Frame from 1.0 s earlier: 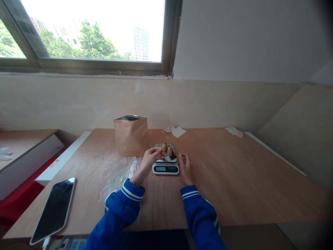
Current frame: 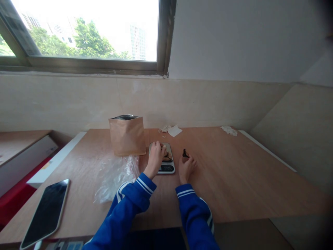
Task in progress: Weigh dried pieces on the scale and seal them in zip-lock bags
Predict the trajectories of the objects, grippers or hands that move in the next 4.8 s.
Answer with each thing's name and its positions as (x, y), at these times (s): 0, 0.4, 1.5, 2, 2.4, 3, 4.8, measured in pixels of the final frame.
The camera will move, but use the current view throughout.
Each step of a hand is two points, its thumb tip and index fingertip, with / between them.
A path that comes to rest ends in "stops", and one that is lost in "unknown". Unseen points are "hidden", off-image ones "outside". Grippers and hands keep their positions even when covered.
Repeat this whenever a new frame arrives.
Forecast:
dark dried piece: (185, 153) (185, 157) (194, 162) stops
clear zip-lock bag: hidden hidden (129, 174) (128, 174) (125, 167) (136, 163) hidden
left hand: (164, 147)/(163, 148) (143, 132)/(135, 143) (134, 177)/(133, 180) (134, 175)/(132, 178) (131, 168)/(130, 176) (132, 154)/(132, 164) unknown
right hand: (183, 156)/(187, 155) (183, 158)/(189, 158) (192, 163)/(198, 163) (192, 164)/(194, 161) (160, 166)/(158, 164) (155, 159)/(155, 155) (156, 152)/(157, 152)

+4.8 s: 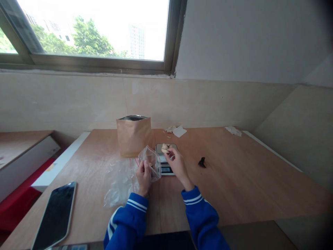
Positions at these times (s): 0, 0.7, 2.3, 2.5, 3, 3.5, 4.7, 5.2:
clear zip-lock bag: hidden (149, 163) (146, 162) (147, 164) (151, 162) (163, 165) (168, 172) (168, 173)
bunch of pale dried slices: (165, 149) (149, 162) hidden hidden (150, 161) (163, 168) (166, 175) (167, 176)
right hand: (165, 153)/(165, 153) (164, 147)/(160, 144) (147, 158)/(143, 162) (149, 162)/(144, 167) (156, 170)/(157, 160) (178, 159)/(172, 160) (181, 165)/(179, 163) (186, 164)/(180, 164)

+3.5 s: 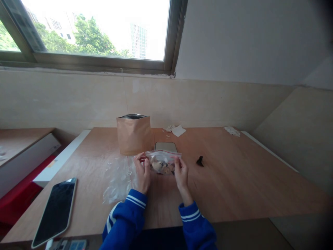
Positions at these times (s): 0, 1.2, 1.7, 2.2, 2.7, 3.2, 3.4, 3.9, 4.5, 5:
clear zip-lock bag: (162, 163) (166, 170) (167, 171) (168, 171) (164, 171) stops
bunch of pale dried slices: (161, 167) (165, 174) stops
left hand: (147, 161)/(147, 157) (153, 161)/(155, 165) (154, 161)/(155, 163) (154, 161)/(155, 162) (151, 159)/(151, 161) (151, 160)/(151, 161) (151, 160)/(151, 160) (150, 160)/(150, 161) (156, 164)/(155, 164) (154, 163)/(153, 164)
right hand: (176, 157)/(170, 158) (179, 163)/(177, 161) (184, 162)/(179, 162) (184, 162)/(181, 162) (180, 162)/(178, 162) (181, 162)/(179, 164) (180, 163)/(178, 162) (181, 163)/(179, 162) (182, 162)/(178, 162) (179, 162)/(177, 162)

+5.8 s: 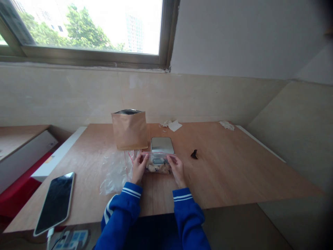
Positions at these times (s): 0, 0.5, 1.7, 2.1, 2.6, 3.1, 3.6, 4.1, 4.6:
left hand: (148, 155)/(149, 156) (150, 157)/(150, 157) (152, 157)/(153, 157) (153, 158)/(153, 158) (154, 159)/(154, 159) (156, 161)/(157, 161) (155, 160)/(156, 161) (158, 161)/(157, 162) (156, 159)/(158, 160)
right hand: (168, 156)/(167, 156) (170, 156)/(167, 156) (165, 158)/(165, 157) (166, 158)/(165, 157) (163, 161)/(162, 160) (161, 162)/(161, 162) (164, 160)/(162, 160) (160, 160)/(159, 163) (164, 158)/(163, 162)

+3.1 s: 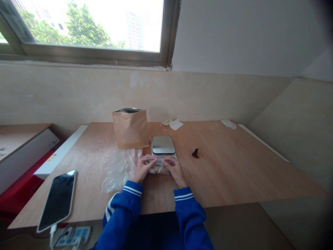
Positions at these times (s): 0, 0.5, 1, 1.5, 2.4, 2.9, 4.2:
clear zip-lock bag: (159, 165) (159, 166) (159, 166) (162, 165) (157, 162) (187, 136) (191, 142)
bunch of pale dried slices: (159, 169) (158, 169) (158, 169) (161, 168) (155, 166) (187, 140) (191, 143)
right hand: (162, 161)/(162, 160) (165, 159)/(163, 159) (161, 159)/(159, 162) (165, 157)/(164, 161) (169, 158)/(167, 159) (197, 130)/(199, 130) (185, 155)/(184, 150)

